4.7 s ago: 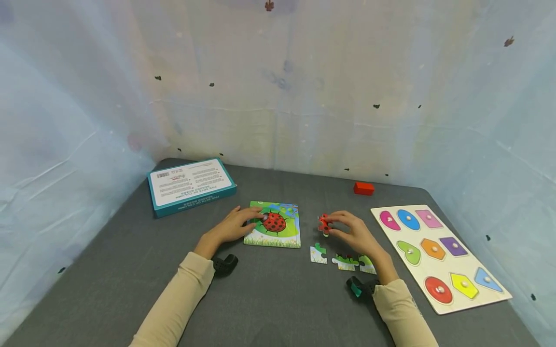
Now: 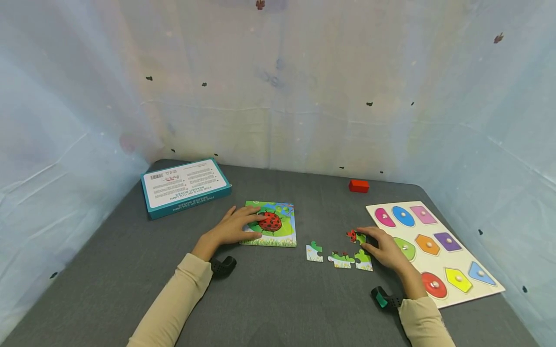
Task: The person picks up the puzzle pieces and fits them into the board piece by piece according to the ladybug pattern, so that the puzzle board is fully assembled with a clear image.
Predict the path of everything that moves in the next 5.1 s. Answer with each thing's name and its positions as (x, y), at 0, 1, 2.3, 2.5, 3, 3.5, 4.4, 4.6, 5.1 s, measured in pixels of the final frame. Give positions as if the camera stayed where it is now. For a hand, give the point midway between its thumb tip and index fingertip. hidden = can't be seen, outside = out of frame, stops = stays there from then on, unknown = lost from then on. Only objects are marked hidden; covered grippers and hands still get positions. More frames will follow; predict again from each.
red and green jigsaw piece: (356, 237) (295, 221) (285, 222) stops
right hand: (357, 237) (295, 223) (281, 224) (284, 224) (286, 227) (286, 228) (285, 229) (286, 230) (299, 228)

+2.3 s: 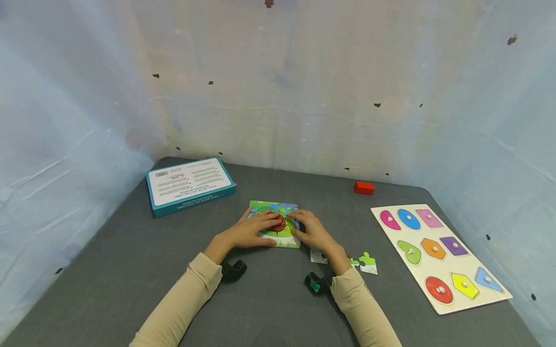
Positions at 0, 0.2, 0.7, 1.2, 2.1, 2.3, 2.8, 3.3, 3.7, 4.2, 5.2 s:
white and green corner jigsaw piece: (318, 255) (318, 255) (318, 255) (318, 255) (318, 255) (318, 255) (318, 255) (318, 255) (314, 251) (278, 235) (252, 235)
right hand: (285, 224) (288, 225) (290, 228) (290, 228) (290, 230) (290, 230) (304, 229) (316, 255) (312, 254) (276, 238) (253, 237)

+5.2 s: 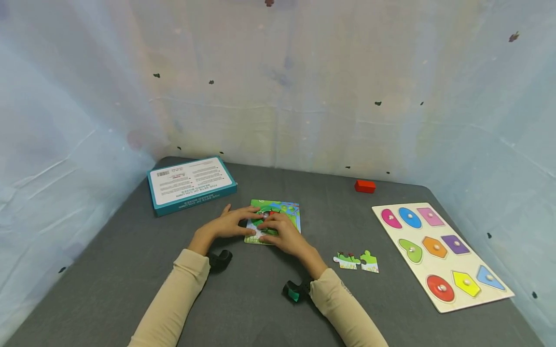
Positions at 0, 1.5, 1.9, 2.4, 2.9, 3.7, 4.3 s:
grass and ladybug-legs jigsaw piece: (347, 261) (347, 261) (347, 261) (347, 261) (347, 260) (288, 234) (273, 236)
right hand: (254, 236) (254, 235) (271, 230) (334, 248) (342, 259) (285, 235) (271, 234)

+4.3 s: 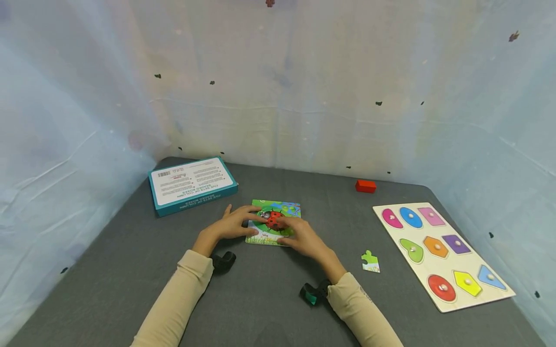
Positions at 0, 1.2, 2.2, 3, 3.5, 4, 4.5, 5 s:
light green corner jigsaw piece: (371, 262) (371, 262) (371, 262) (371, 261) (364, 258) (311, 239) (293, 236) (292, 237)
right hand: (271, 234) (276, 242) (318, 235) (367, 261) (360, 259) (307, 244) (289, 239) (286, 239)

